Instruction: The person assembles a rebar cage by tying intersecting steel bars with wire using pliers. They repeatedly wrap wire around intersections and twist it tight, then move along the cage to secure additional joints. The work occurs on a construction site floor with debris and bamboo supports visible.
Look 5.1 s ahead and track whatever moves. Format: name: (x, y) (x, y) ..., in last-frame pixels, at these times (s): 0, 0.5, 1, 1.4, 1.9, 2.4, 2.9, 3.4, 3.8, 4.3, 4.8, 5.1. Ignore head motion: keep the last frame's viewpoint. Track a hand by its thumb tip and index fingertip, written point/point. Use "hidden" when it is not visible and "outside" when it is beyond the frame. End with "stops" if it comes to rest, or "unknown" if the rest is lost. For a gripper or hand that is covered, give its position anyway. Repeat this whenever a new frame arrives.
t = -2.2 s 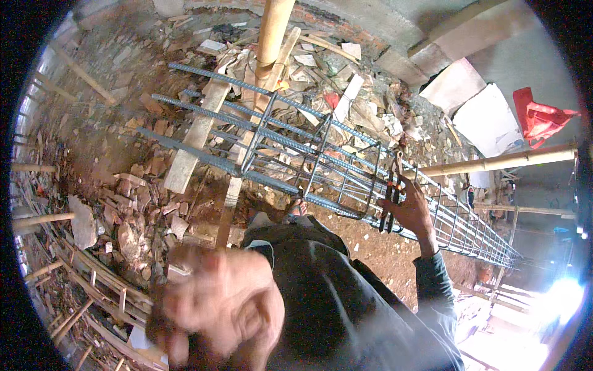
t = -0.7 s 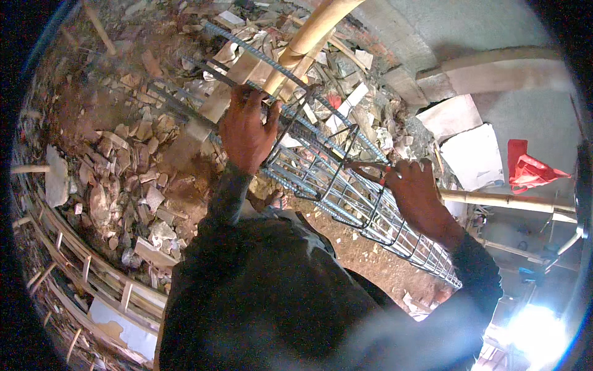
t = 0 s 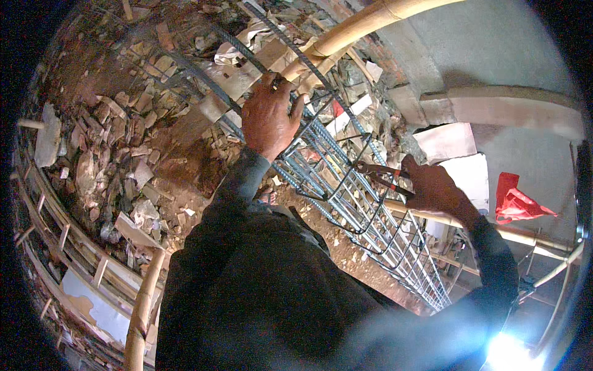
pliers with black and orange handles: (384, 175) (389, 163) (394, 163) (390, 174) (393, 175) (397, 182) (400, 184) (401, 187) (398, 187) (397, 189) (396, 188) (394, 198)
left hand: (303, 98)/(288, 84) (303, 102)/(291, 92) (306, 104)/(295, 91) (310, 105)/(294, 89) (311, 103)/(297, 89) (311, 103)/(298, 96) (315, 107)/(300, 92) (318, 107)/(304, 97) (315, 110)/(304, 104) (318, 109)/(304, 100) (318, 108)/(305, 102) (316, 104)/(302, 97)
right hand: (409, 201)/(411, 172) (417, 160)/(417, 150) (420, 159)/(418, 151) (421, 182)/(418, 170) (419, 188)/(424, 186) (418, 224)/(420, 213) (419, 203)/(422, 177) (409, 206)/(422, 202) (410, 221)/(412, 202) (414, 220)/(407, 201) (403, 205)/(411, 214) (400, 213)/(408, 227)

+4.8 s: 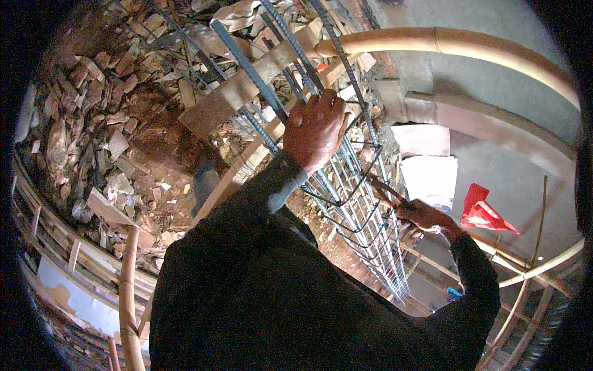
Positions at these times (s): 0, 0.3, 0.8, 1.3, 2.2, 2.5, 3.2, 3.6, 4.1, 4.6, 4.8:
pliers with black and orange handles: (391, 195) (390, 204) (349, 241) (354, 261) (361, 280) (358, 283) (388, 261) (386, 252) stops
thin tie wire: hidden hidden hidden (368, 237) (393, 250) (386, 252) (381, 238) (364, 241) (358, 239) (357, 220) (360, 221)
left hand: (348, 118)/(335, 109) (347, 115)/(335, 104) (344, 119)/(341, 97) (365, 244)/(359, 246) (394, 251)/(386, 251) (387, 253)/(382, 251) (383, 239)/(379, 236) (362, 246)/(362, 240) (356, 246)/(357, 239) (355, 227)/(357, 219) (358, 228)/(360, 220)
right hand: (395, 211)/(401, 219) (394, 219)/(398, 231) (351, 265)/(336, 267) (348, 283)/(332, 272) (355, 288)/(352, 275) (356, 283)/(352, 278) (381, 264)/(386, 263) (379, 258)/(385, 256) (383, 260)/(389, 258) stops

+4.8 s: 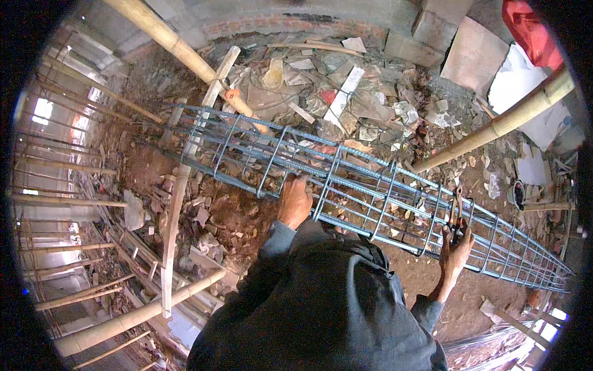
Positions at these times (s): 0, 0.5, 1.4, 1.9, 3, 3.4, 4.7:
pliers with black and orange handles: (456, 217) (457, 216) (440, 212) stops
thin tie wire: (302, 176) (291, 180) (282, 143) (277, 125) (294, 122) (291, 129) (295, 129)
left hand: (305, 186)/(305, 176) (294, 189)/(297, 186) (271, 135)/(271, 138) (287, 136)/(283, 135) (297, 142)/(296, 147) (305, 141)/(306, 145) (302, 132)/(295, 141)
right hand: (446, 229)/(466, 220) (447, 223)/(465, 215) (345, 133)/(346, 120) (295, 128)/(287, 126) (310, 115)/(309, 112) (303, 133)/(303, 127) (311, 139)/(315, 126)

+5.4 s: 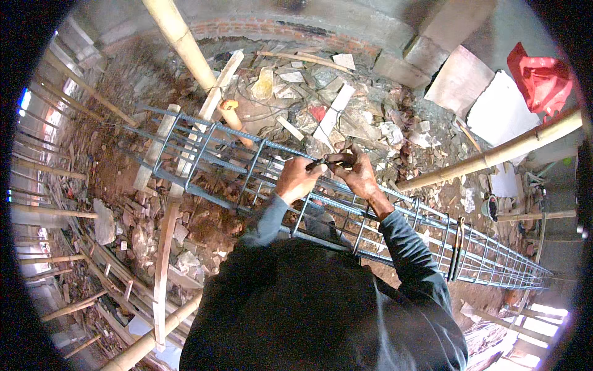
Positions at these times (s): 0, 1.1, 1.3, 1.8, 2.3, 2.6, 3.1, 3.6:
pliers with black and orange handles: (457, 248) (457, 248) (457, 248) (457, 248) (459, 242) (460, 240) (462, 244) (455, 188)
left hand: (324, 167)/(319, 168) (326, 149)/(325, 144) (328, 148)/(325, 142) (337, 156)/(336, 154) (307, 150)/(310, 142) (314, 193)/(315, 185) (351, 343)/(381, 321) (235, 172)/(226, 162)
right hand: (330, 169)/(336, 148) (333, 169)/(330, 159) (329, 169)/(333, 152) (334, 192)/(327, 173) (446, 202)/(461, 193) (451, 245)/(461, 242) (456, 250)/(464, 241) (452, 207)/(451, 204)

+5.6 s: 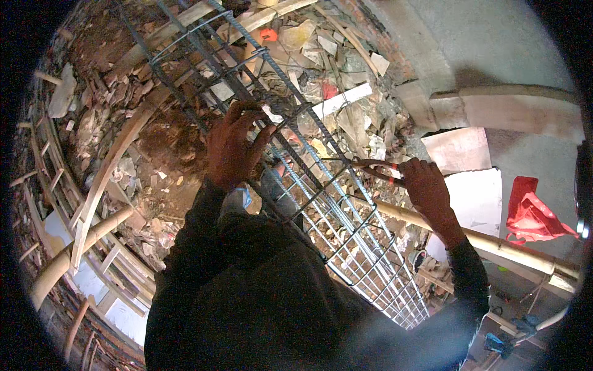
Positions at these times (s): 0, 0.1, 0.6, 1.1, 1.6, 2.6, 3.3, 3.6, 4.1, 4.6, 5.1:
pliers with black and orange handles: (379, 170) (379, 169) (386, 165) (383, 160) (371, 181) (373, 181) (378, 182) (383, 178) (390, 151) (386, 164) (385, 162)
right hand: (406, 179)/(403, 170) (400, 179)/(401, 171) (412, 188)/(408, 163) (409, 173)/(409, 157) (380, 199)/(384, 197) (387, 205)/(386, 200) (390, 201)/(384, 186) (402, 194)/(392, 179) (423, 162)/(412, 153) (417, 178)/(400, 167) (420, 179)/(403, 167)

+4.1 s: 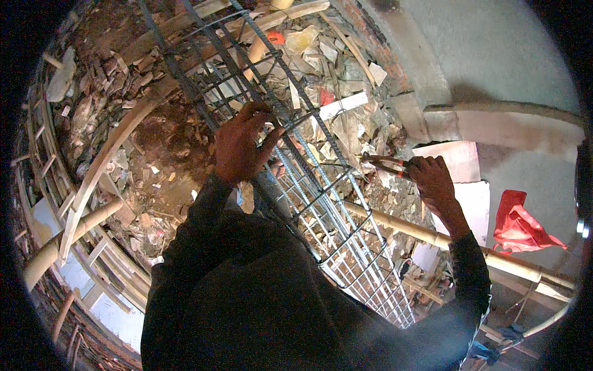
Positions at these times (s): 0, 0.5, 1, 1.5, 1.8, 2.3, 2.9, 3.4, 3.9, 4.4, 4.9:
pliers with black and orange handles: (389, 165) (384, 177) (382, 174) (380, 174) (381, 173) (386, 174) (381, 170) (383, 172) (384, 175) (380, 176) (378, 195)
left hand: (280, 130)/(271, 121) (279, 131)/(271, 121) (279, 132)/(271, 121) (280, 131)/(272, 121) (280, 131)/(272, 121) (280, 130)/(273, 121) (281, 131)/(273, 121) (280, 129)/(273, 114) (395, 182)/(409, 155) (392, 175)/(406, 142) (389, 192)/(410, 166)
right hand: (418, 176)/(408, 167) (410, 190)/(395, 180) (414, 192)/(398, 180) (411, 190)/(396, 180) (403, 184)/(403, 170) (408, 195)/(408, 170) (404, 185)/(400, 162) (395, 185)/(396, 180) (405, 207)/(404, 191) (408, 176)/(410, 167) (398, 199)/(402, 189)

